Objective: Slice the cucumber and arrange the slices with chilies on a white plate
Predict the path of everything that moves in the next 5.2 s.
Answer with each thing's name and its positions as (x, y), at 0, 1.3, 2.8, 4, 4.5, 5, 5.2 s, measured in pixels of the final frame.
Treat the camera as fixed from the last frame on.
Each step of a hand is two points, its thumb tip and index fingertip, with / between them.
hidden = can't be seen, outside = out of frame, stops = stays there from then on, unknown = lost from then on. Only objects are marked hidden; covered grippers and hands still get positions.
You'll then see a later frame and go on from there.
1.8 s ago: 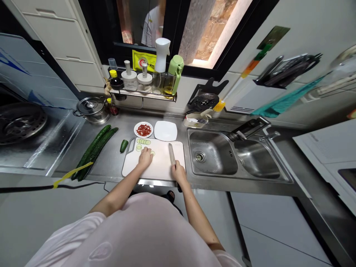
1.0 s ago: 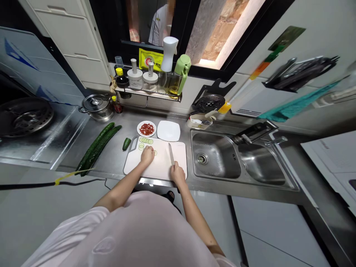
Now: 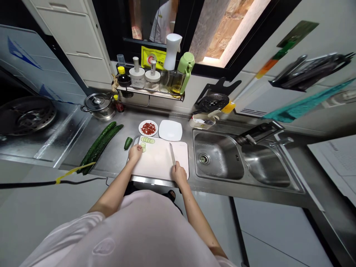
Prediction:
kitchen knife: (173, 157) (172, 156) (171, 156) (162, 164) stops
cucumber slice: hidden (143, 141) (155, 151) stops
left hand: (141, 149)/(141, 148) (144, 145)/(144, 142) (155, 154)/(154, 150) (151, 152)/(153, 149) stops
right hand: (175, 167)/(176, 163) (175, 166)/(175, 164) (174, 166)/(175, 165) (167, 173)/(167, 172) stops

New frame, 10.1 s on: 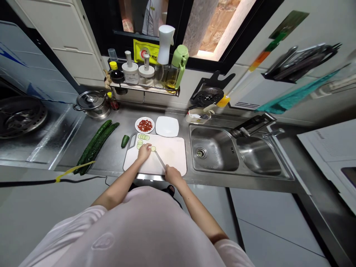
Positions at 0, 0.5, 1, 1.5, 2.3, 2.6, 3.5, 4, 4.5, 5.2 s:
kitchen knife: (161, 161) (165, 161) (173, 151) (170, 153) (168, 153) stops
cucumber slice: (153, 148) (153, 149) (154, 149) (154, 149) (141, 150) (140, 149) (140, 149) hidden hidden (138, 149)
cucumber slice: hidden hidden hidden hidden (147, 137) (147, 137) (147, 137) (147, 137) (147, 137) (154, 147)
left hand: (149, 149)/(151, 146) (150, 149)/(152, 146) (152, 150)/(152, 146) (151, 148)/(152, 147) (140, 149)/(139, 150) (137, 148)/(137, 149) (138, 147)/(138, 146) (147, 140)/(146, 135) (148, 138)/(148, 136) (152, 147)/(151, 146)
right hand: (167, 172)/(166, 170) (170, 169)/(170, 169) (174, 160)/(175, 157) (172, 161)/(173, 159) (171, 162)/(171, 160) stops

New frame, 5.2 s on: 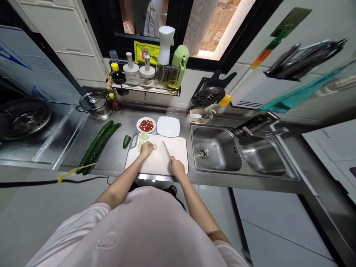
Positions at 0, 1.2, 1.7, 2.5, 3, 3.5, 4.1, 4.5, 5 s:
kitchen knife: (168, 153) (162, 157) (162, 158) (161, 155) (161, 154) (162, 158) (161, 156) stops
right hand: (172, 162)/(172, 160) (166, 165)/(166, 165) (169, 169)/(167, 166) (167, 164)/(165, 162) (166, 163)/(164, 161) (169, 168)/(167, 166) (167, 165)/(165, 163) stops

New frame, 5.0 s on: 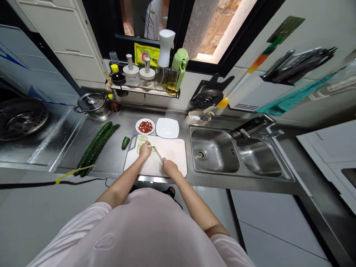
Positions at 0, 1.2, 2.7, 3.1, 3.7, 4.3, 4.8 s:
kitchen knife: (160, 156) (161, 160) (165, 160) (174, 154) stops
cucumber slice: (154, 149) (154, 149) (155, 149) (155, 149) (153, 150) (138, 154) (139, 154)
left hand: (151, 147)/(150, 145) (151, 147)/(150, 145) (152, 148)/(151, 145) (153, 150)/(153, 147) (153, 150)/(151, 149) (138, 152)/(137, 154) (138, 152)/(137, 152)
right hand: (165, 165)/(164, 163) (168, 171)/(166, 168) (170, 169)/(169, 169) (176, 163)/(176, 163) stops

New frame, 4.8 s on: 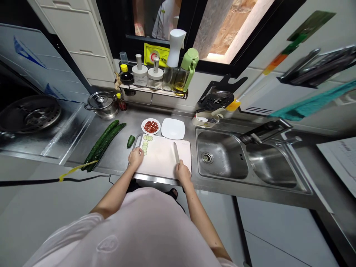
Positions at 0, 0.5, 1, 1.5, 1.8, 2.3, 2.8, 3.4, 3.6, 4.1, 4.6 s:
kitchen knife: (176, 154) (176, 155) (176, 155) (177, 154) (176, 154) (168, 157) (167, 158) (167, 157) (166, 156) (166, 156) (168, 160)
cucumber slice: (151, 138) (151, 138) (150, 138) (158, 144) (161, 148) stops
left hand: (143, 151)/(142, 152) (149, 140)/(148, 137) (149, 140)/(149, 138) (157, 144)/(157, 142) (159, 148)/(159, 145) (157, 145)/(156, 143) stops
right hand: (179, 165)/(179, 164) (178, 165)/(179, 164) (178, 165)/(178, 164) (178, 165)/(179, 163) (179, 165)/(179, 163) (172, 166)/(172, 166) (172, 167)/(171, 165) (174, 167)/(171, 165) (173, 165)/(170, 164) (172, 165)/(170, 163) (174, 169)/(172, 167)

